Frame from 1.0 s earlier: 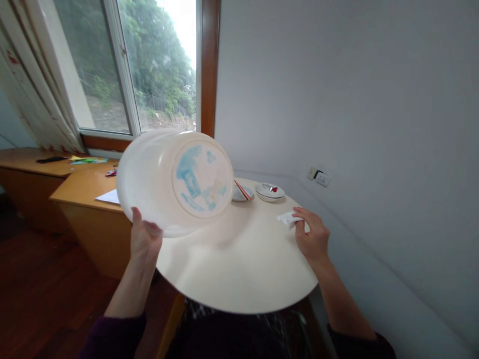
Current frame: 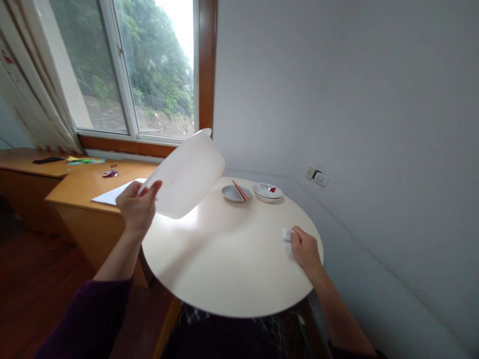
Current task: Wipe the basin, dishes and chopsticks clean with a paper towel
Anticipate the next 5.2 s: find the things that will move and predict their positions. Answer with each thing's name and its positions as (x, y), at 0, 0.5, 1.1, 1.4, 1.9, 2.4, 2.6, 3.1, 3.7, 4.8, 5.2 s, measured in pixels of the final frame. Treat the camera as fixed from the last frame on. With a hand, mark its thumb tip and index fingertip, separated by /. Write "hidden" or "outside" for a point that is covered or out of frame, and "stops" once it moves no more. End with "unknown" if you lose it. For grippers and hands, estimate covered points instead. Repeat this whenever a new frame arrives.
translucent white plastic basin: (184, 177) (194, 171) (195, 172) (196, 171) stops
white paper towel: (287, 239) (269, 229) (263, 232) stops
left hand: (160, 181)/(145, 200) (188, 167)/(173, 175) (200, 169)/(189, 175) (202, 171)/(192, 177) (207, 178)/(198, 182) (207, 182)/(199, 186) (206, 183)/(199, 185) (209, 184)/(200, 185) (209, 182)/(199, 186) (208, 178)/(209, 181) (219, 193)/(220, 195)
right hand: (294, 233)/(295, 242) (274, 223)/(275, 230) (267, 226)/(266, 233) (268, 225)/(266, 232) (270, 224)/(267, 230) (270, 224)/(267, 231) (270, 224)/(267, 231) (270, 225)/(267, 231) (270, 225)/(267, 232) (269, 226)/(267, 233) (264, 227)/(263, 232)

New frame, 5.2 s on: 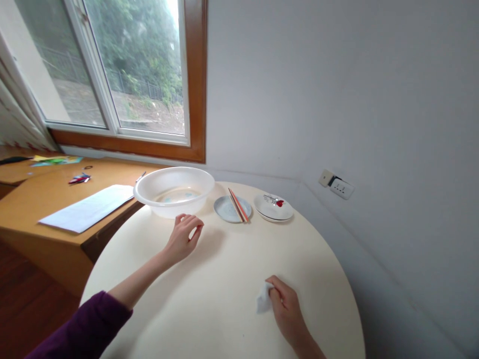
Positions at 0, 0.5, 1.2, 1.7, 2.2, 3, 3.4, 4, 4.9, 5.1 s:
white paper towel: (264, 297) (248, 286) (243, 291) (241, 292) (264, 270) (294, 251) stops
left hand: (199, 227)/(202, 231) (230, 261)/(225, 264) (242, 285)/(231, 288) (240, 289)/(231, 291) (228, 263)/(225, 264) (214, 249)/(212, 251) (211, 249)/(208, 254) (210, 254)/(206, 259) (222, 283)/(226, 254) (222, 284)/(226, 255)
right hand: (269, 288)/(267, 299) (256, 286)/(248, 276) (248, 290)/(249, 270) (249, 284)/(244, 286) (276, 263)/(272, 259) (311, 251)/(314, 239) (299, 251)/(297, 241) (275, 263)/(265, 253) (246, 286)/(240, 258) (245, 287)/(239, 260)

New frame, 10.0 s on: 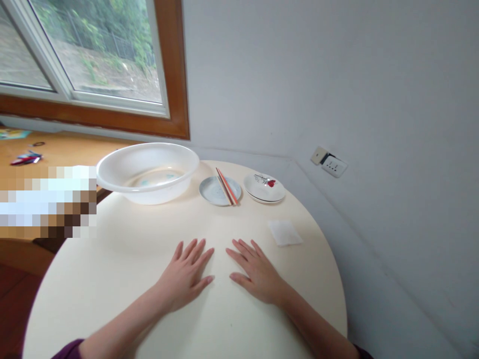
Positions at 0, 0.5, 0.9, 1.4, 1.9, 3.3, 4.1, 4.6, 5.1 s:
white paper towel: (285, 232) (285, 232) (285, 232) (285, 232) (285, 232) (285, 232) (296, 232) (288, 234) (279, 237)
bunch of red and brown chopsticks: (228, 186) (228, 186) (228, 186) (228, 186) (228, 186) (224, 181) (250, 219) (270, 230) (267, 218)
left hand: (210, 276)/(213, 250) (206, 271)/(212, 251) (205, 265)/(210, 252) (205, 263)/(209, 252) (207, 247)/(211, 239) (221, 201)/(225, 199) (232, 245)/(234, 249) (249, 238)/(260, 235) (249, 223)/(252, 221)

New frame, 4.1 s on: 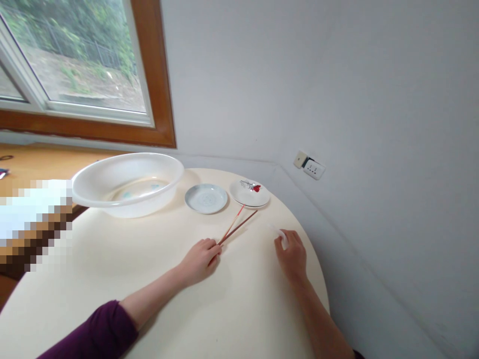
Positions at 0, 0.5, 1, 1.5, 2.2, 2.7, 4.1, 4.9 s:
white paper towel: (279, 235) (271, 238) (263, 242) (260, 241) (266, 242) (266, 241) (268, 237) (251, 222)
bunch of red and brown chopsticks: (234, 226) (254, 235) (252, 224) (243, 226) stops
small pale blue dish: (206, 198) (206, 198) (206, 198) (206, 198) (197, 213) (179, 235) (177, 214) (177, 214)
left hand: (217, 254)/(220, 258) (235, 246)/(246, 241) (235, 230)/(238, 227) (206, 217)/(203, 205) (190, 232)/(182, 230) (174, 256)/(165, 255) (167, 226)/(162, 238) (79, 199)/(89, 208)
right hand: (279, 238)/(275, 233) (272, 239)/(267, 236) (264, 243)/(259, 245) (261, 244)/(256, 243) (266, 244)/(263, 241) (263, 243)/(266, 249) (266, 238)/(268, 237) (245, 217)/(249, 212)

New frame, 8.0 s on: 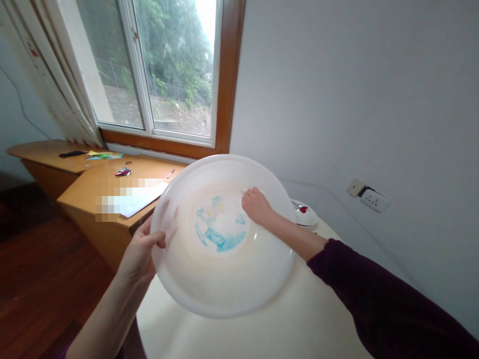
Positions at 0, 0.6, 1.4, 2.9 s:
translucent white plastic basin: (224, 233) (232, 232) (231, 236) (240, 239)
white paper towel: (244, 194) (216, 182) (220, 194) (206, 176)
left hand: (166, 240)/(171, 205) (182, 244)/(183, 207) (185, 244)/(192, 221) (188, 248)/(192, 214)
right hand: (247, 207)/(245, 209) (216, 185)/(216, 181) (226, 197)/(222, 198) (216, 188)/(201, 174)

